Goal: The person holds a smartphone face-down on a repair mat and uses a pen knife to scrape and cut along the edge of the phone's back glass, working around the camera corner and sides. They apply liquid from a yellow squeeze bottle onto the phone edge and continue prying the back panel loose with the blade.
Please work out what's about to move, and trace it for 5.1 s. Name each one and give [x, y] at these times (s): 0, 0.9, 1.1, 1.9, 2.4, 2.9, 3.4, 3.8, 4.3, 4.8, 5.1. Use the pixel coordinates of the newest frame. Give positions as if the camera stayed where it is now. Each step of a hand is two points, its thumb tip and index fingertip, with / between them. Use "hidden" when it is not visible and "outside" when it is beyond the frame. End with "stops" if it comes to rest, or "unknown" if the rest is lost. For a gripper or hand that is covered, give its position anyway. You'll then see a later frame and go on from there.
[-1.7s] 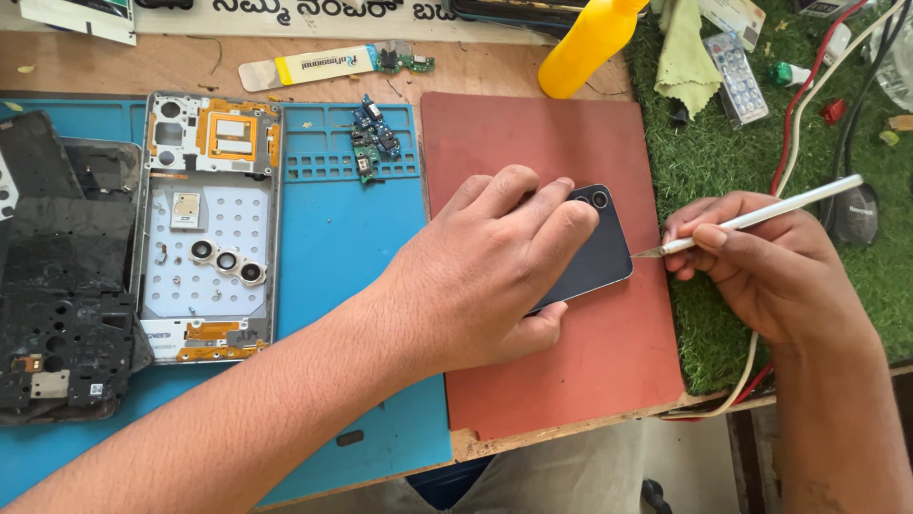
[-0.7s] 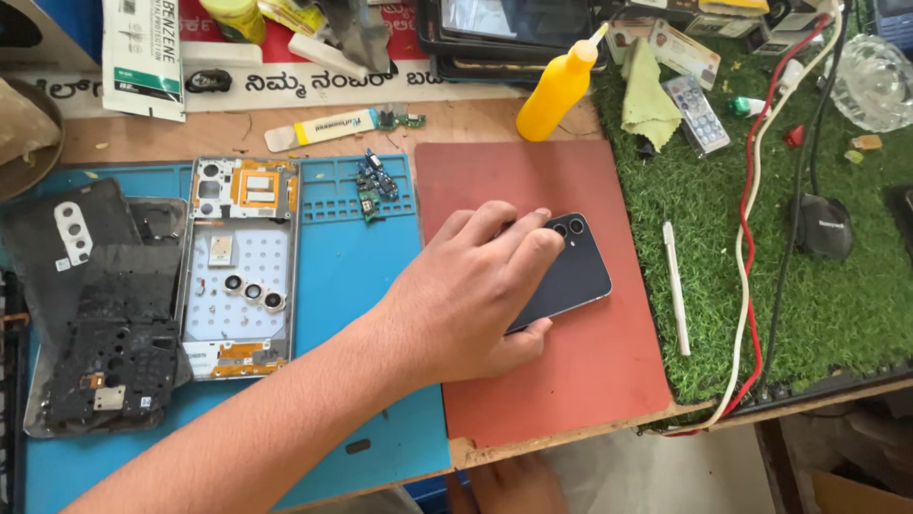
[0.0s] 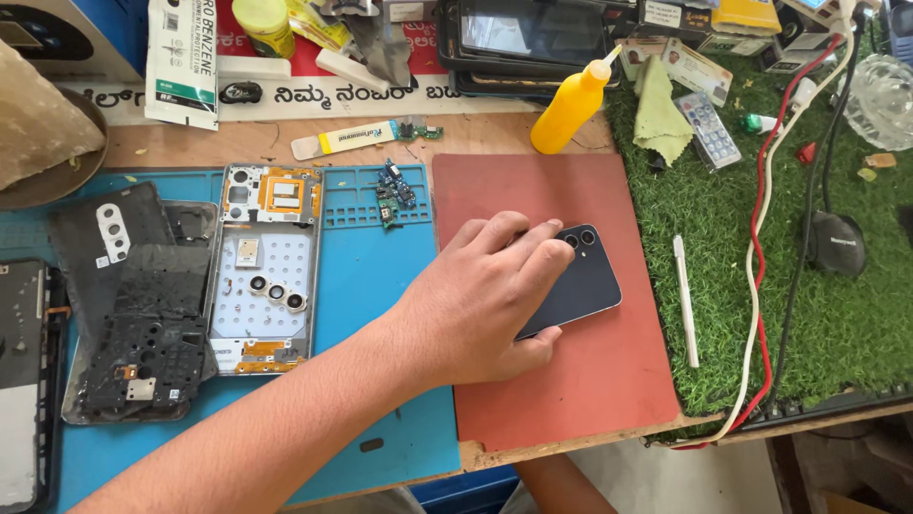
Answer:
dark blue smartphone: [564, 290] [562, 289] [561, 289] [563, 283] [564, 282] [574, 295] [583, 325] [592, 326] [593, 312] [595, 304] [597, 304]
silver pen knife: [686, 298] [686, 298] [686, 298] [686, 298] [686, 298] [686, 298] [686, 298] [736, 333] [665, 336] [678, 335] [690, 337]
left hand: [544, 337]/[554, 256] [541, 333]/[554, 256] [542, 331]/[552, 255] [543, 325]/[556, 250] [544, 326]/[555, 251] [545, 342]/[579, 268] [571, 379]/[606, 275] [582, 382]/[606, 274] [583, 368]/[604, 261] [587, 360]/[608, 259] [587, 361]/[612, 263]
right hand: [520, 342]/[493, 315] [456, 346]/[394, 332] [487, 336]/[430, 319] [590, 317]/[578, 267] [569, 312]/[541, 282] [496, 405]/[509, 360] [717, 328]/[735, 307] [758, 349]/[755, 308] [681, 347]/[705, 339] [696, 356]/[693, 329] [686, 354]/[696, 340]

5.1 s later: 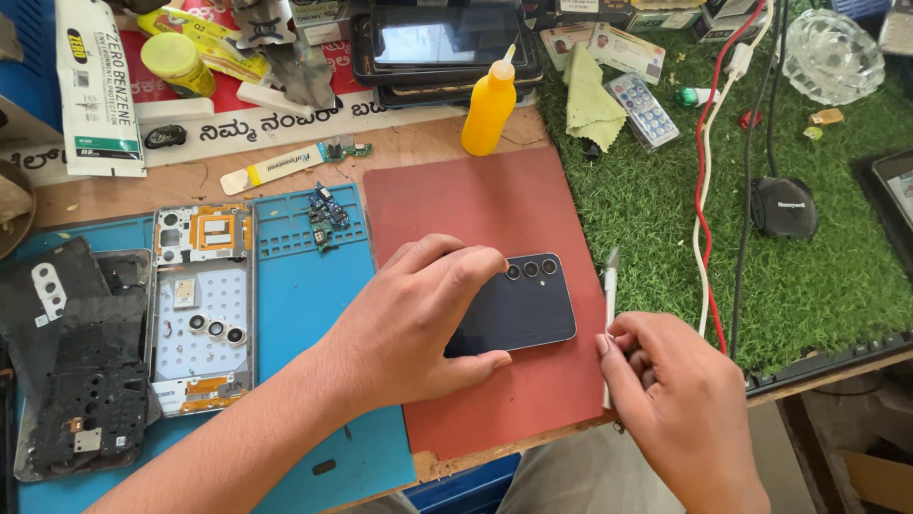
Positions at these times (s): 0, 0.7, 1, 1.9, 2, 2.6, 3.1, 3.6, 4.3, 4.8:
dark blue smartphone: [494, 307] [512, 322] [504, 324] stops
silver pen knife: [609, 326] [739, 360] [706, 303] [701, 272] [701, 272] [639, 241] [669, 236] [664, 321] [672, 359] [695, 308]
left hand: [495, 365]/[497, 265] [506, 380]/[524, 285] [481, 387]/[518, 272] [492, 393]/[511, 267] [494, 393]/[512, 267] [507, 389]/[515, 285] [506, 393]/[513, 294] [501, 395]/[508, 295] stops
right hand: [602, 345]/[612, 328] [753, 351]/[723, 327] [662, 290]/[654, 276] [651, 271]/[647, 274] [651, 270]/[647, 276] [595, 267]/[608, 267] [635, 241]/[629, 250] [603, 300]/[616, 293] [612, 322]/[624, 320] [641, 294]/[654, 301]

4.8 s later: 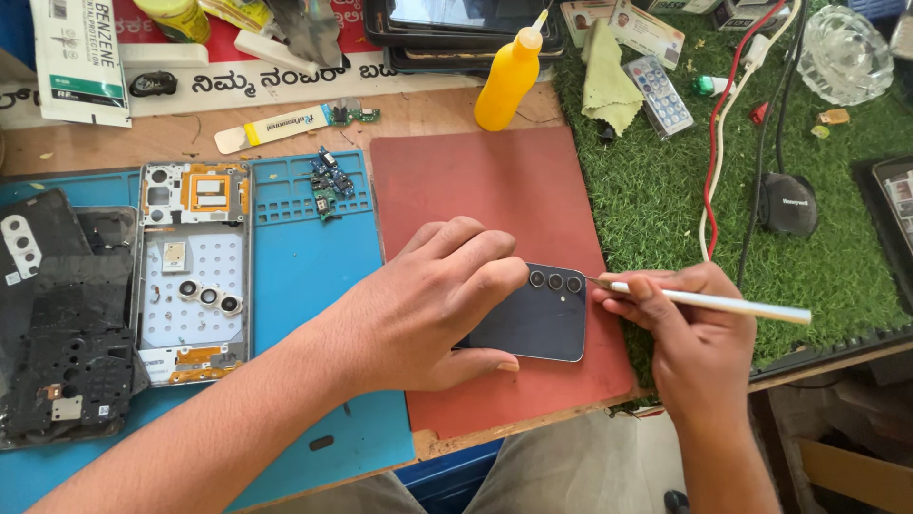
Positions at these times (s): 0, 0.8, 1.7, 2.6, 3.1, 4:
silver pen knife: [699, 300] [698, 278] [699, 290] [693, 290] [693, 270] [683, 231]
right hand: [647, 283]/[659, 290] [654, 262]/[658, 273] [649, 272]/[649, 277] [634, 269]/[642, 272] [627, 262]/[634, 262] [632, 238]/[637, 245]

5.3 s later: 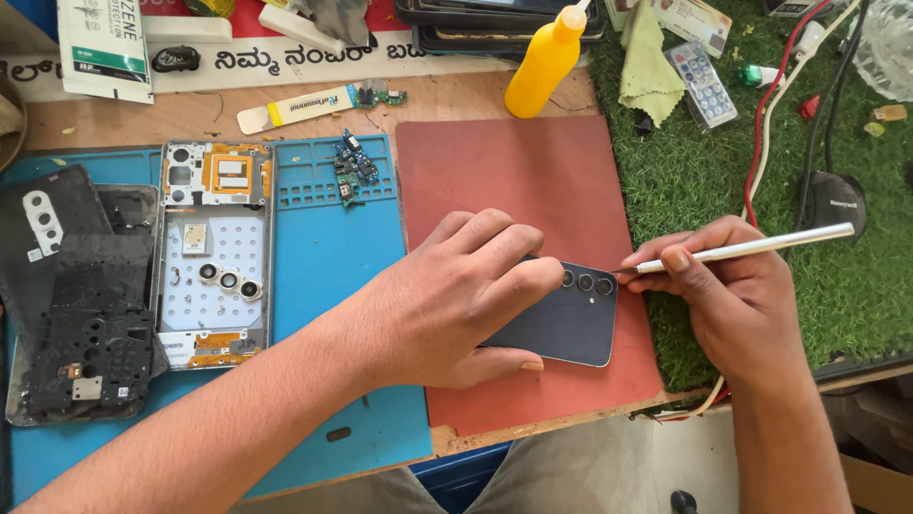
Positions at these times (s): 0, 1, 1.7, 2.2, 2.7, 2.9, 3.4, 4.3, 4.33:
silver pen knife: [735, 251] [741, 288] [731, 334] [733, 319] [742, 291] [741, 272] [744, 302] stops
right hand: [675, 252]/[677, 254] [669, 278]/[678, 279] [657, 297]/[673, 295] [659, 292]/[670, 287] [661, 278]/[671, 276] [663, 268]/[671, 269] [662, 283]/[670, 277] stops

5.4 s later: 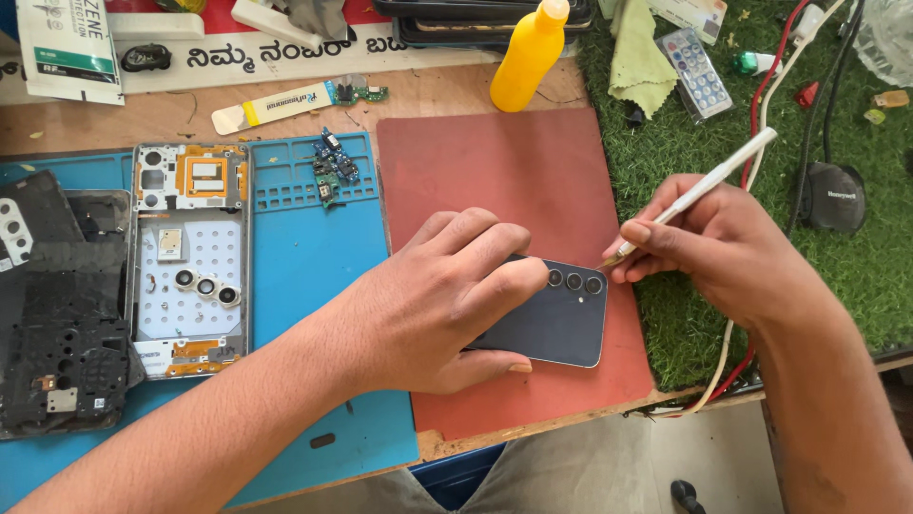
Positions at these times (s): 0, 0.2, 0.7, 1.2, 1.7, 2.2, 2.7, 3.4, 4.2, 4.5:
dark blue smartphone: [531, 311] [530, 310] [533, 307] [562, 312] [564, 311] [549, 310] [552, 308] [549, 303] [550, 296] [527, 266]
silver pen knife: [689, 197] [670, 189] [763, 279] [763, 366] [743, 380] [752, 320] [748, 283] [733, 365] [748, 300] [724, 353]
left hand: [515, 376]/[540, 270] [514, 375]/[536, 272] [515, 374]/[541, 267] [522, 378]/[549, 300] [521, 365]/[548, 302] [513, 378]/[540, 283] [510, 373]/[535, 292] [515, 335]/[525, 313] [523, 330]/[527, 308] [485, 323]/[519, 261]
right hand: [641, 225]/[642, 232] [632, 218]/[634, 228] [699, 267]/[689, 267] [699, 328]/[702, 320] [662, 323]/[679, 313] [656, 288]/[663, 278] [654, 278]/[666, 268] [620, 314]/[652, 292] [687, 281]/[677, 277] [651, 317]/[650, 299]

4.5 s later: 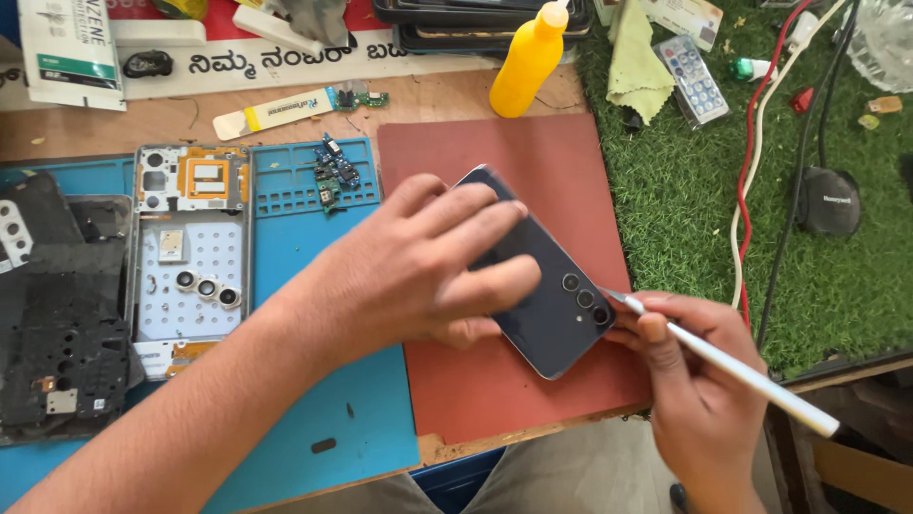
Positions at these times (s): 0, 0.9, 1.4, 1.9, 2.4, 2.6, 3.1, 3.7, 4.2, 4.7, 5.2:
dark blue smartphone: [525, 271] [500, 269] [494, 282] [514, 283] stops
silver pen knife: [722, 358] [576, 36] [765, 309] [712, 417] [700, 404] [700, 406] [699, 412] [702, 431] [702, 431] [706, 440] [690, 436]
yellow squeeze bottle: [526, 64] [518, 55] [693, 279] [665, 419] [638, 407] [635, 408] [637, 414] [631, 415] [632, 414] [635, 422] [636, 410]
left hand: [484, 329]/[517, 266] [519, 378]/[532, 236] [470, 390]/[520, 244] [511, 402]/[542, 231] [513, 399]/[543, 226] [511, 400]/[543, 225] [511, 398]/[542, 225] [512, 394]/[544, 225] stops
right hand: [649, 322]/[648, 304] [487, 53]/[576, 11] [727, 301]/[738, 206] [650, 429]/[670, 382] [621, 410]/[654, 368] [619, 412]/[652, 368] [628, 423]/[649, 378] [658, 407]/[632, 402] [652, 409]/[625, 402] [661, 417]/[634, 408] [617, 411]/[658, 393]

